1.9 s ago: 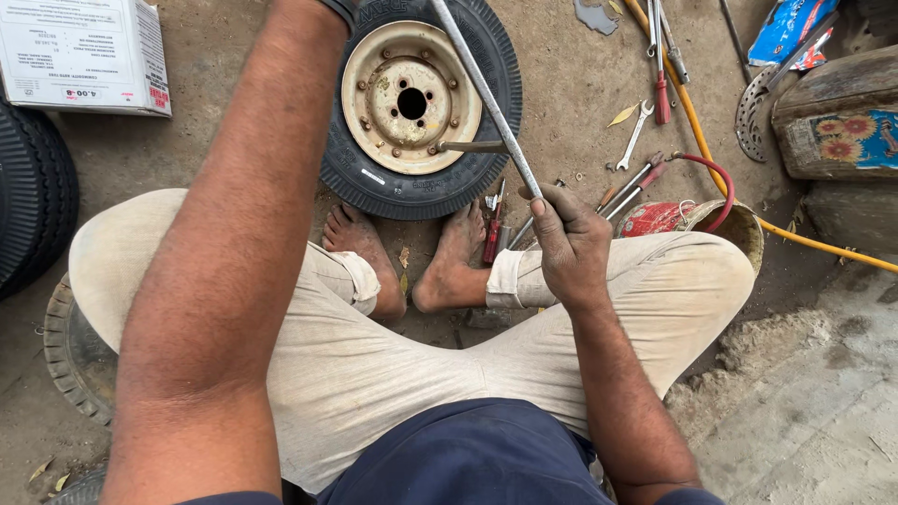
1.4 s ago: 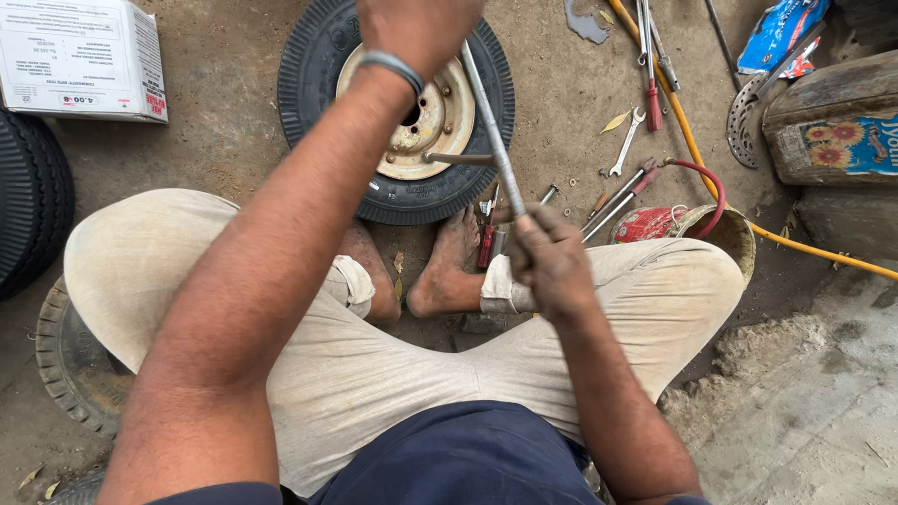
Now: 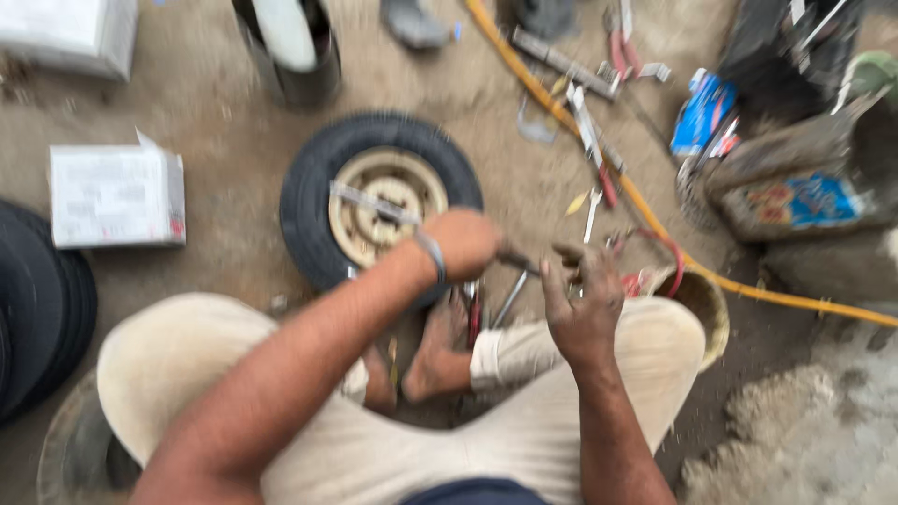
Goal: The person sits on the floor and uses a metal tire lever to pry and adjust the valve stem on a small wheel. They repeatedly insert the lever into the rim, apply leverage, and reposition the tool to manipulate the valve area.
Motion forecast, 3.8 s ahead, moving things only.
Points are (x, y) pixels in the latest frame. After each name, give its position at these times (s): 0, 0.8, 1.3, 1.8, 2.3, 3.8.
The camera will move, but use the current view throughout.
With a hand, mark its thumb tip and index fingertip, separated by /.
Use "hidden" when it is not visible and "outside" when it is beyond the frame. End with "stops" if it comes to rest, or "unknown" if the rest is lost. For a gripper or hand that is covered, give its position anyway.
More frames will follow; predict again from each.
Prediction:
metal T-handle socket wrench: (442, 231) (448, 225) (451, 233) (453, 258) (434, 217) (443, 230)
left hand: (480, 254)/(519, 253) (509, 251)/(509, 239) (478, 203)/(489, 158) (519, 272)/(514, 239) (521, 223)/(514, 215) (456, 160)/(431, 90)
right hand: (541, 270)/(552, 258) (539, 272)/(559, 251) (479, 314)/(487, 306) (498, 159)/(493, 164) (519, 273)/(525, 293) (420, 294)/(428, 296)

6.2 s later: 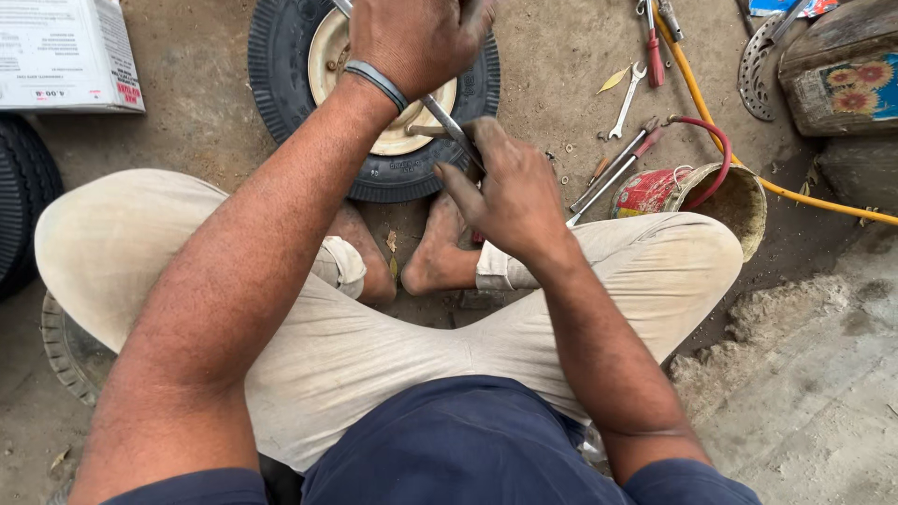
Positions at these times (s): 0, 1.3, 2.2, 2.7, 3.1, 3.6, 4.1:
metal T-handle socket wrench: (438, 115) outside outside outside (395, 41) outside outside
right hand: (446, 164)/(476, 145) outside outside outside outside (535, 131)/(528, 140) (688, 304)/(682, 287)

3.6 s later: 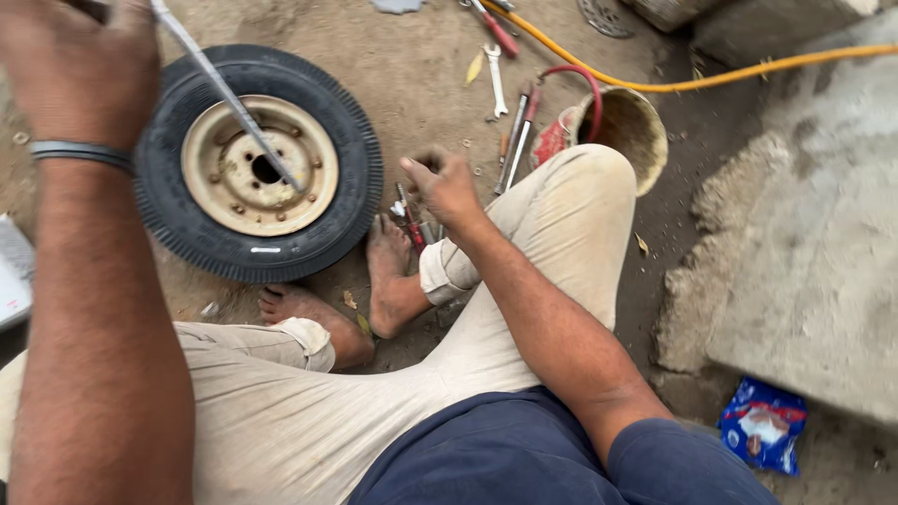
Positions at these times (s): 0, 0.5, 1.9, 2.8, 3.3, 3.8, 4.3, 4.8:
metal T-handle socket wrench: (203, 70) (208, 82) (223, 125) (223, 125) (198, 190) (146, 186) (146, 142) (141, 141)
left hand: (114, 37)/(108, 35) (5, 240)/outside (46, 266)/(52, 262) (306, 230)/(294, 223) (292, 227)/(282, 229) (186, 147)/(148, 142) (161, 104)/(125, 72) (184, 108)/(157, 80)
right hand: (396, 149)/(399, 158) (568, 234)/(557, 221) (529, 197)/(520, 196) (509, 193)/(505, 196) (479, 209)/(479, 207) (420, 234)/(409, 225) (394, 211)/(393, 210) (275, 92)/(271, 46)

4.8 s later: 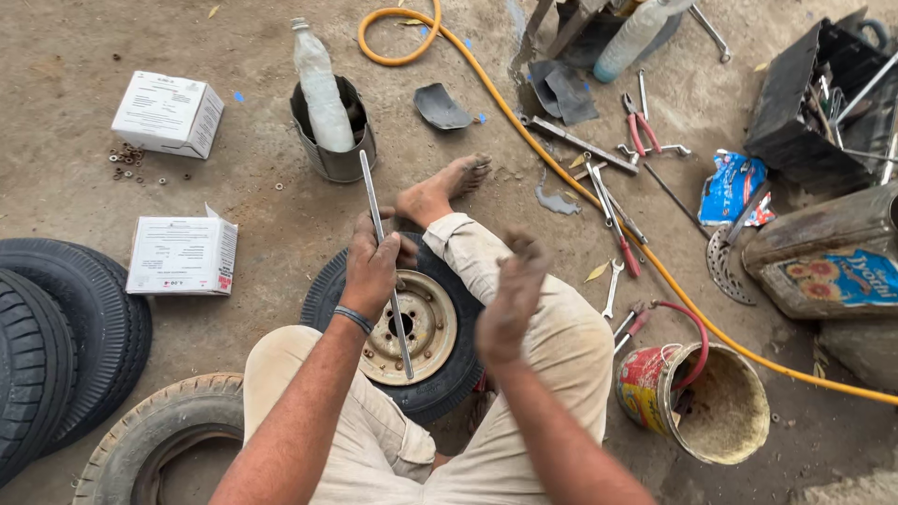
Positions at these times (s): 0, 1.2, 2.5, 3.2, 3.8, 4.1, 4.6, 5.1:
metal T-handle socket wrench: (384, 260) (376, 337) (417, 318) (369, 294) (372, 305) (321, 319) (406, 293) (428, 272)
left hand: (398, 233)/(393, 210) (413, 276)/(404, 264) (396, 322)/(380, 313) (408, 233)/(387, 237) (386, 340)/(362, 306) (398, 309)/(381, 291) (423, 323)/(405, 279) (461, 263)/(442, 273)
right hand: (471, 260)/(481, 231) (374, 361)/(377, 339) unknown

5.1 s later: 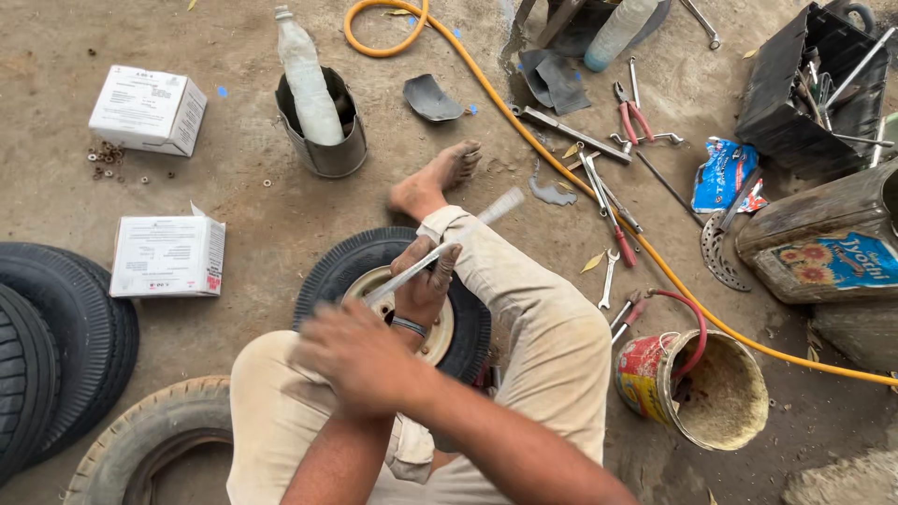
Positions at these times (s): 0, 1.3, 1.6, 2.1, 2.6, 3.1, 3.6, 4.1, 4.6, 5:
metal T-handle socket wrench: (421, 264) (435, 294) (442, 287) (413, 324) (392, 293) (361, 308) (456, 298) (510, 307) (529, 286) (507, 293)
left hand: (455, 256)/(437, 267) (377, 301)/(371, 294) (387, 306)/(379, 295) (401, 298)/(393, 284) (405, 299)/(400, 293) (404, 280)/(390, 291) (392, 300)/(387, 290) (406, 297)/(387, 296) (405, 287)/(386, 285) (404, 289)/(393, 286)
right hand: (318, 380)/(311, 345) (448, 303)/(443, 292) (444, 286)/(435, 280) (404, 300)/(392, 296) (414, 325)/(378, 272) (410, 322)/(430, 266) (448, 309)/(453, 309) (499, 317)/(502, 312) (515, 292)/(518, 292) (498, 305)/(501, 300)

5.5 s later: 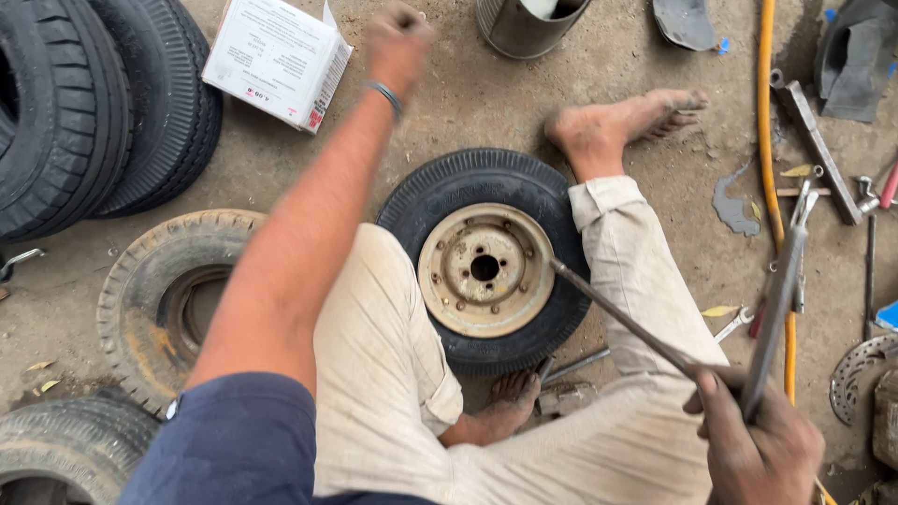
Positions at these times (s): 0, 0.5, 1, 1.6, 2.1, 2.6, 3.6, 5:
metal T-handle socket wrench: (730, 372) (689, 409) (657, 348) (701, 393) (687, 421) (681, 422) (673, 420) (671, 420)
left hand: (429, 24)/(424, 25) outside (491, 152)/(491, 137) (497, 216)/(490, 201) (505, 232)/(497, 224) stops
right hand: (707, 370)/(701, 368) (580, 171)/(588, 171) (639, 360)/(653, 353) (689, 379)/(679, 375) (664, 412)/(662, 408) (655, 415)/(653, 410) (644, 416)/(641, 409) (643, 416)/(638, 409)

